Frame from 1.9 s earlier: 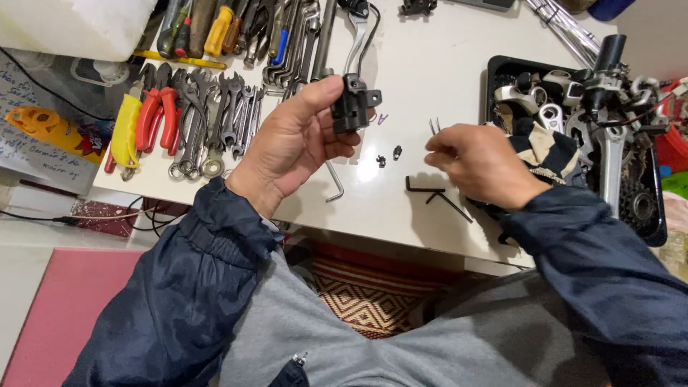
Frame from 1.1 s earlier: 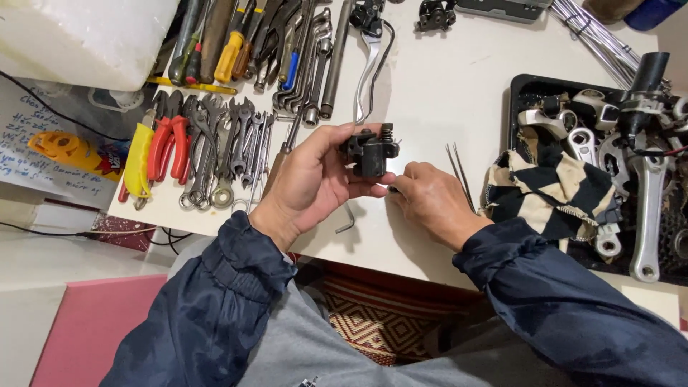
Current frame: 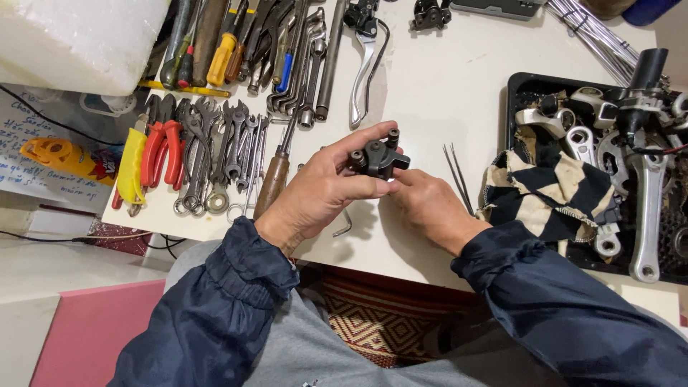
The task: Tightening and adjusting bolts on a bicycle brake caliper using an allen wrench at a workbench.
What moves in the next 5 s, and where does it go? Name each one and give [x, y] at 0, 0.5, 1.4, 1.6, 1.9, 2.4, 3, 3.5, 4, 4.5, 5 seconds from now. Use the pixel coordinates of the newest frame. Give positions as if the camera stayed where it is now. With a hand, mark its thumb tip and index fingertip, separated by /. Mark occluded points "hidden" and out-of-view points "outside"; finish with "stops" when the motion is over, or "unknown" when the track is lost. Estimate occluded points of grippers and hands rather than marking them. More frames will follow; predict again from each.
black bicycle brake caliper: [380, 157] [383, 155] [363, 166] [360, 165] [366, 168] [370, 181] [374, 189] stops
small black caliper bolt: hidden hidden [413, 160] [413, 160] [408, 161] [389, 173] [391, 172] [392, 170] [393, 169] [395, 167] hidden
left hand: [392, 190]/[397, 125] [393, 184]/[398, 128] [355, 125]/[384, 141] [345, 119]/[385, 142] [361, 130]/[392, 147] [376, 141]/[392, 169] [382, 155]/[397, 168] [382, 169]/[396, 182] [381, 177]/[401, 183] [385, 175]/[403, 178] [387, 167]/[403, 175]
right hand: [407, 198]/[393, 190] [397, 189]/[385, 185] [418, 157]/[414, 149] [419, 159]/[414, 151] [412, 162]/[409, 153] [397, 175]/[392, 166] [399, 171]/[394, 163] [399, 168]/[395, 163] [400, 166]/[395, 162] [402, 165]/[400, 160] [397, 162]/[406, 167]

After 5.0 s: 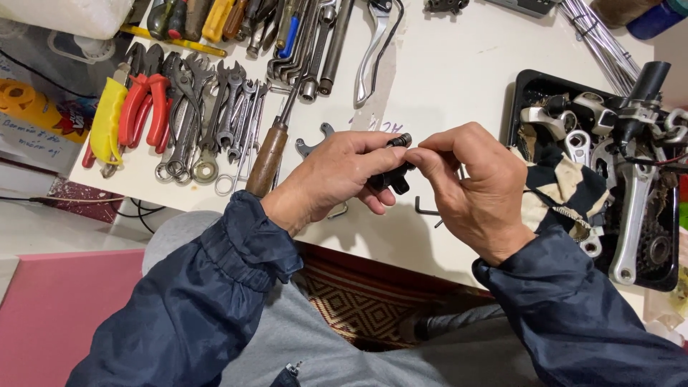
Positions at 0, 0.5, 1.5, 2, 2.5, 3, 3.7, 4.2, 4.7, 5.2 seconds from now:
black bicycle brake caliper: [389, 173] [390, 155] [390, 151] [390, 152] [391, 153] [390, 153] [390, 156] [393, 154] stops
left hand: [405, 150]/[417, 161] [415, 159]/[418, 152] [410, 160]/[414, 142] [410, 160]/[417, 146] [411, 162]/[413, 140] [410, 162]/[415, 141] [413, 165]/[420, 152] [411, 164]/[414, 139] [411, 167]/[416, 145] [409, 164]/[412, 146]
right hand: [414, 147]/[422, 153] [413, 150]/[421, 151] [433, 145]/[433, 160] [422, 154]/[430, 153] [430, 154]/[429, 151] [427, 164]/[422, 149] [421, 157]/[434, 166] [445, 160]/[438, 149] [420, 163]/[425, 155] [425, 211]/[428, 205]

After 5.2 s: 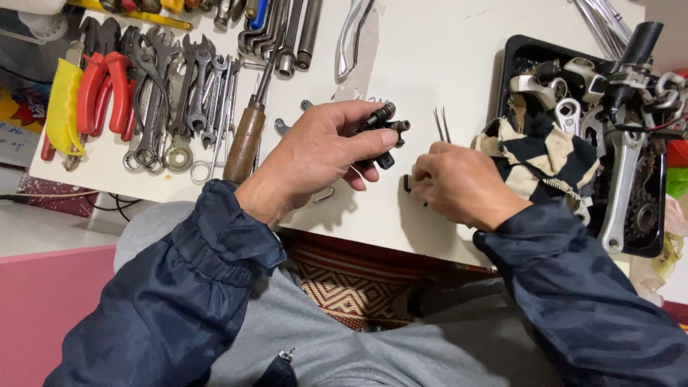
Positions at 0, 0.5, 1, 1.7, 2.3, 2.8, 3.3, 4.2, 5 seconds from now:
black bicycle brake caliper: [380, 126] [377, 129] [379, 135] stops
small black caliper bolt: [403, 126] [402, 127] [407, 130] [408, 135] stops
thick black allen wrench: [409, 187] [412, 164] hidden hidden hidden hidden hidden hidden hidden
left hand: [394, 138]/[397, 118] [393, 139]/[394, 118] [401, 134]/[405, 127] [403, 139]/[409, 135] [403, 141]/[411, 140] [404, 141]/[412, 136] stops
right hand: [414, 188]/[417, 181] [428, 170]/[425, 175] [481, 113]/[471, 91] [452, 125]/[443, 105] [450, 133]/[441, 109] [444, 130]/[446, 110] [443, 133]/[438, 113] [438, 133]/[442, 116] [440, 142]/[435, 116]

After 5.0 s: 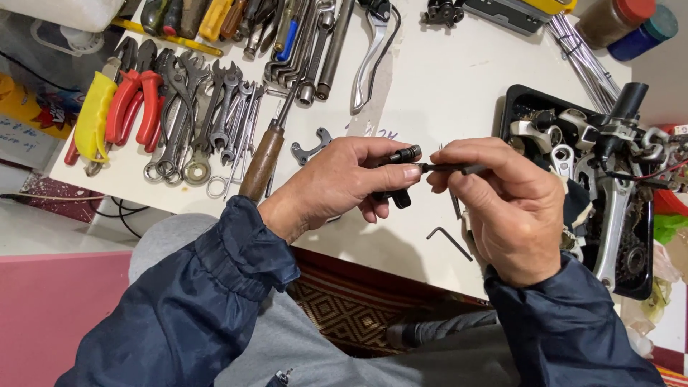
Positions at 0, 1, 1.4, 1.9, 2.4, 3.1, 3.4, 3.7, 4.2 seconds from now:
right hand: [451, 177]/[448, 153] [444, 175]/[451, 164] [448, 177]/[444, 155] [447, 175]/[442, 157] [440, 181]/[461, 173] [446, 171]/[445, 159] [446, 165]/[442, 158] [458, 166]/[454, 156] [451, 166]/[453, 137]

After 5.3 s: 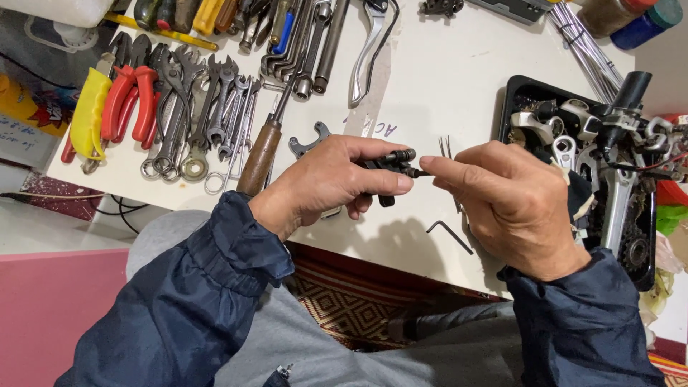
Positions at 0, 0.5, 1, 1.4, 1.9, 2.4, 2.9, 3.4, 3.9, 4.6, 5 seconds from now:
black bicycle brake caliper: [388, 168] [384, 160] [379, 156] [381, 153] [374, 155] [378, 168] [383, 168] [383, 166] [374, 162] [390, 169] [402, 173]
small black caliper bolt: [414, 172] [411, 166] [407, 163] [410, 156] [406, 158] [401, 160] [404, 170] [403, 168] hidden hidden hidden
thick black allen wrench: [427, 173] [421, 169] [428, 176] [434, 161] [430, 161] [424, 168] [416, 209] [418, 206] [417, 209] stops
left hand: [409, 184]/[414, 153] [408, 177]/[410, 138] [402, 171]/[405, 133] [409, 164]/[409, 138] [406, 161]/[399, 153] [393, 113]/[404, 149] [403, 147]/[398, 162] [399, 147]/[399, 161] [374, 114]/[392, 145] [400, 130]/[409, 152] [414, 135]/[427, 151]
right hand: [441, 175]/[428, 158] [435, 182]/[427, 152] [420, 185]/[421, 162] [429, 172]/[434, 155] [424, 174]/[430, 159] [416, 176]/[410, 159] [419, 168]/[406, 184] [423, 165]/[411, 184] [397, 201]/[396, 207] [410, 173]/[411, 145] [426, 175]/[424, 154]

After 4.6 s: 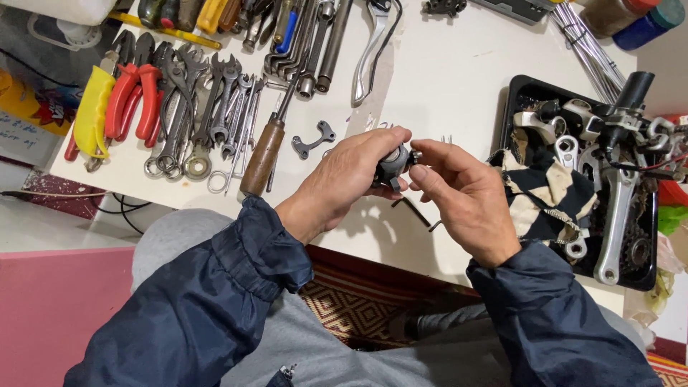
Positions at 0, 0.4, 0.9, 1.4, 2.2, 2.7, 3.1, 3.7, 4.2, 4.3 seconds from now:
black bicycle brake caliper: [393, 167] [406, 171] [423, 175] [424, 173] [440, 168] [450, 170] [443, 165] [432, 162] [399, 101] [382, 76]
left hand: [405, 127]/[412, 150] [419, 132]/[431, 149] [435, 155]/[456, 134] [428, 148]/[469, 148] [446, 142]/[472, 144] [469, 145]/[470, 136] [450, 122]/[451, 145] [454, 125]/[448, 152] [402, 75]/[408, 92] [378, 45]/[385, 61]
right hand: [413, 171]/[415, 143] [430, 172]/[428, 152] [453, 185]/[457, 157] [447, 191]/[457, 165] [465, 178]/[467, 155] [472, 173]/[467, 151] [467, 161]/[454, 147] [453, 157]/[442, 147] [479, 139]/[465, 124] [492, 128]/[484, 116]

